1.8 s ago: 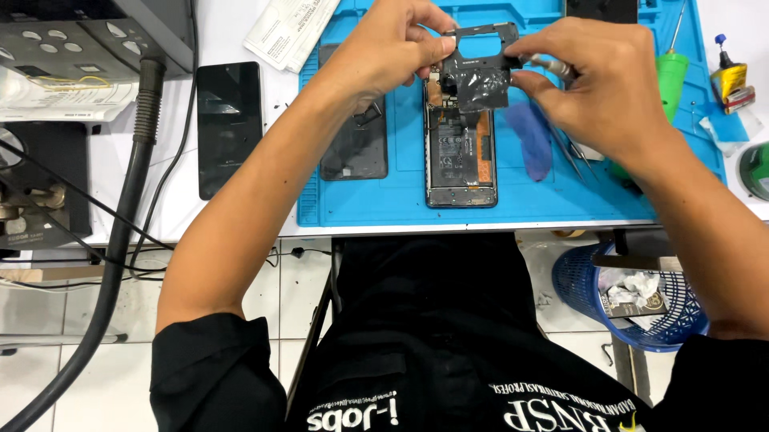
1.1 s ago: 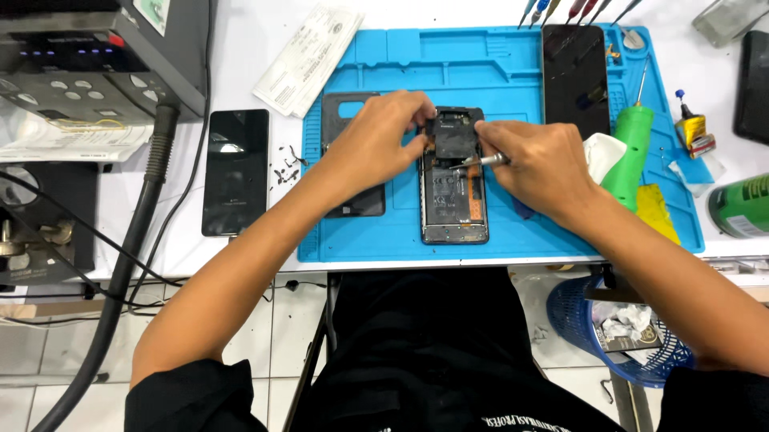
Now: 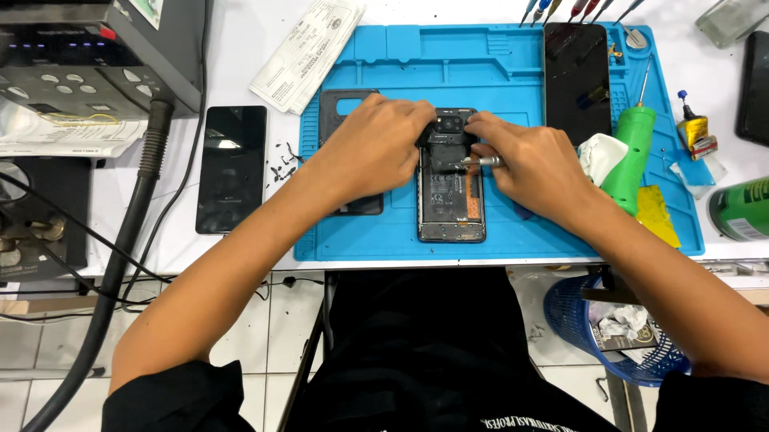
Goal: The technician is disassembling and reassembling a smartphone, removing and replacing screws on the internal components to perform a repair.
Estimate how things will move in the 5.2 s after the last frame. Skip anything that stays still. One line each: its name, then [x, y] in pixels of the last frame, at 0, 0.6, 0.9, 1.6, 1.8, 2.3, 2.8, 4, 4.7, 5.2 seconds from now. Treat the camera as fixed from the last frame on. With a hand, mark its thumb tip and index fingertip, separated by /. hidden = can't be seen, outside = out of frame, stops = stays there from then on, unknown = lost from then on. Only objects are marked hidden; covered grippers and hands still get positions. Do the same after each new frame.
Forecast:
black motherboard cover plate: [449, 139] [457, 133] [456, 140] [454, 142] [455, 143] [455, 145] [455, 146] [455, 148] [457, 153] [457, 155]
silver precision screwdriver: [483, 161] [523, 118] [507, 94] [494, 84] [494, 86] [532, 88] [520, 94] [495, 99] hidden hidden
left hand: [408, 138]/[431, 116] [469, 150]/[442, 117] [470, 125]/[446, 115] [471, 129]/[452, 110] [468, 125]/[454, 110] [470, 129]/[457, 111] [469, 129]/[457, 112] [467, 132]/[456, 117] [471, 137]/[458, 120] [470, 138]/[459, 121]
right hand: [487, 148]/[470, 129] [493, 117]/[497, 89] [495, 113]/[487, 121] [469, 119]/[479, 117] [469, 116]/[480, 116] [537, 94]/[549, 84] [519, 96]/[526, 96] [491, 86]/[503, 87] unknown

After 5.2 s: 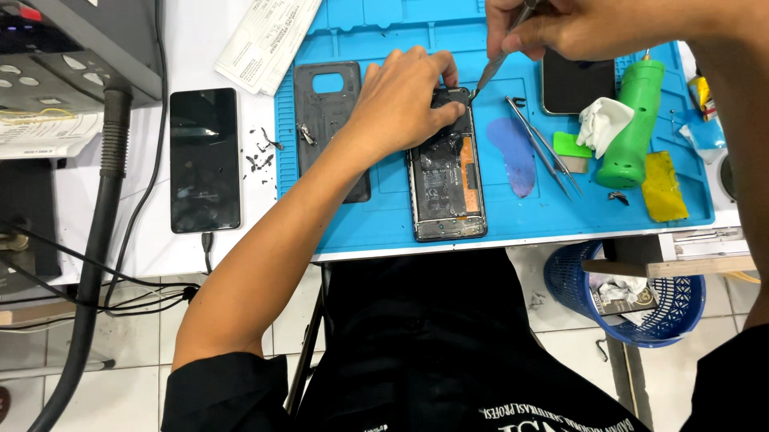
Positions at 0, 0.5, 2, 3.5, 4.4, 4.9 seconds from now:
opened smartphone with exposed battery: [446, 166] [444, 163] [445, 164] [461, 149] [482, 143] [492, 141]
black motherboard cover plate: [448, 127] [447, 125] [448, 127] [467, 109] [495, 101] [506, 98]
silver precision screwdriver: hidden [491, 60] [488, 68] [523, 152] [558, 123] [570, 118]
left hand: [461, 108]/[448, 89] [460, 106]/[447, 88] [459, 106]/[447, 90] [437, 89]/[447, 67] [456, 78]/[476, 63] [466, 76]/[502, 50]

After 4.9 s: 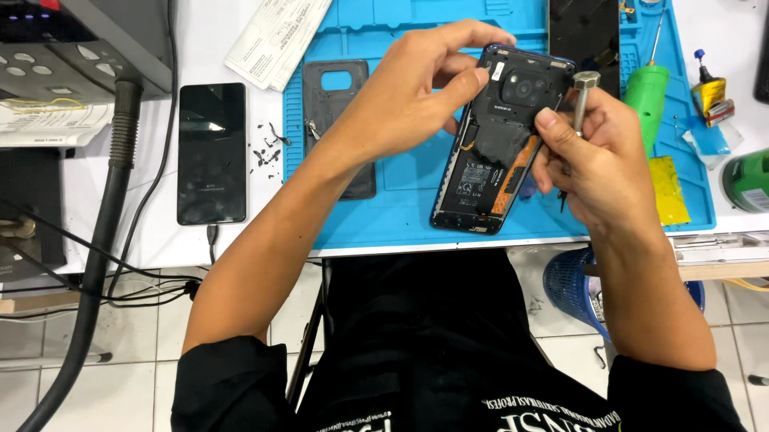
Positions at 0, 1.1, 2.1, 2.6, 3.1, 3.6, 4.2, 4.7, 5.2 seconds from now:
opened smartphone with exposed battery: [501, 140] [520, 145] [507, 189] [499, 196] [454, 165] [454, 162] [453, 168] stops
black motherboard cover plate: [517, 98] [540, 99] [522, 152] [509, 159] [454, 121] [455, 123] [453, 130] [452, 138] [452, 138]
silver precision screwdriver: [579, 120] [600, 129] [601, 164] [588, 165] [631, 152] [594, 150] [576, 159] [578, 144] [577, 134]
left hand: [478, 75]/[515, 51] [514, 101]/[490, 126] [494, 160]/[500, 151] [467, 144]/[451, 184] [437, 88]/[411, 122] [440, 92]/[433, 93] [454, 111]/[430, 87] [501, 141]/[496, 144] [475, 106]/[464, 123]
right hand: [537, 112]/[545, 117] [560, 115]/[572, 117] [550, 165]/[571, 145] [538, 166]/[555, 149] [652, 91]/[596, 133] [599, 132]/[595, 145] [571, 156]/[607, 143] [577, 135]/[610, 141] [579, 119]/[617, 131]

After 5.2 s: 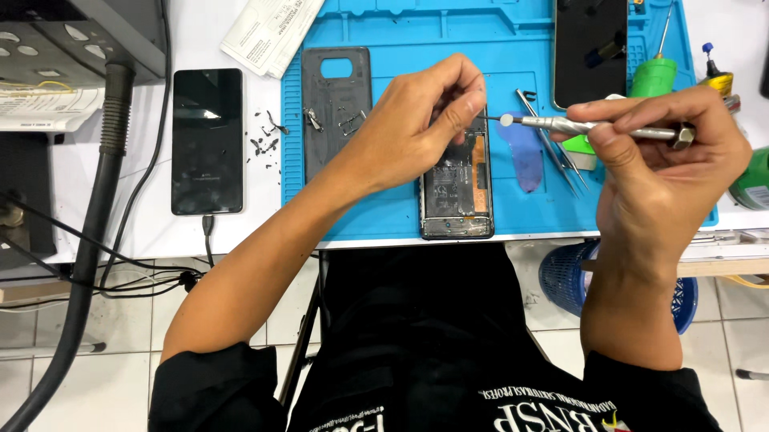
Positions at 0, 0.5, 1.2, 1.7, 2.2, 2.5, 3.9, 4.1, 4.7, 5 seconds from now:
silver precision screwdriver: [585, 127] [591, 120] [584, 118] [556, 117] [558, 118] [548, 113] [565, 111] [566, 115] [574, 130] [574, 130]
left hand: [482, 96]/[470, 114] [479, 93]/[480, 101] [479, 94]/[468, 100] [465, 76]/[456, 82] [466, 98]/[453, 104] [466, 83]/[452, 89] [469, 90]/[459, 98] [471, 93]/[462, 100] [470, 117]/[458, 122] [472, 128]/[461, 134]
right hand: [587, 113]/[626, 125] [602, 106]/[636, 118] [593, 108]/[625, 114] [552, 121]/[556, 101] [568, 114]/[556, 106] [570, 109]/[545, 106] [597, 106]/[570, 106] [595, 109]/[568, 110] [577, 133]/[577, 116] [582, 131]/[578, 116]

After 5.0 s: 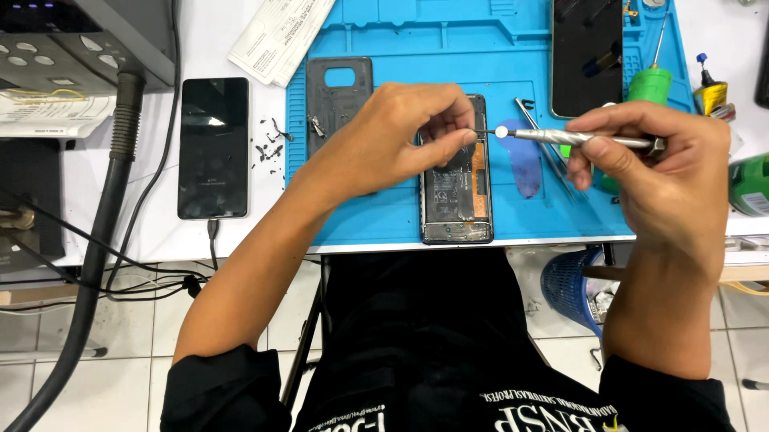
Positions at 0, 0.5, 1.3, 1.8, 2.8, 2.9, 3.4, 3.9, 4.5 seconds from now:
black motherboard cover plate: [473, 127] [473, 127] [460, 132] [461, 132] [458, 134] [458, 134] [458, 133] stops
silver precision screwdriver: [571, 138] [565, 128] [534, 116] [513, 109] [510, 109] [509, 109] [509, 109] [501, 118] [503, 118]
left hand: [472, 136]/[461, 142] [464, 126]/[452, 134] [454, 129]/[432, 130] stops
right hand: [579, 140]/[575, 124] [582, 136]/[584, 118] [551, 113]/[550, 111] [528, 100]/[530, 104] [522, 98]/[528, 97] [521, 98]/[530, 96] [517, 97]/[531, 99] [503, 92]/[581, 108] [507, 112]/[561, 101]

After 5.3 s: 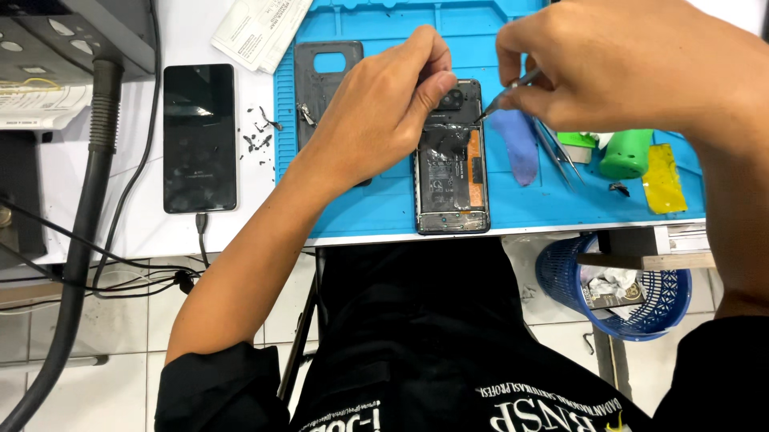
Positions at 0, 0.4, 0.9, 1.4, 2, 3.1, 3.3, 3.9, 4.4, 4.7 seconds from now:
silver precision screwdriver: [511, 91] [503, 99] [524, 95] [580, 41] [574, 43] [459, 84] [456, 84] [429, 103] [440, 89] [442, 91]
left hand: [449, 75]/[433, 84] [457, 81]/[407, 110] [449, 67]/[438, 74] [451, 55]/[438, 69] [445, 51]/[432, 70] [423, 107]/[416, 83] stops
right hand: [520, 95]/[527, 80] [504, 98]/[549, 88] [521, 110]/[525, 91] [570, 51]/[571, 26] [551, 59]/[555, 31] [473, 86]/[459, 92] [468, 85]/[458, 92] [441, 84]/[492, 82] [440, 115]/[430, 48] [433, 130]/[446, 69]

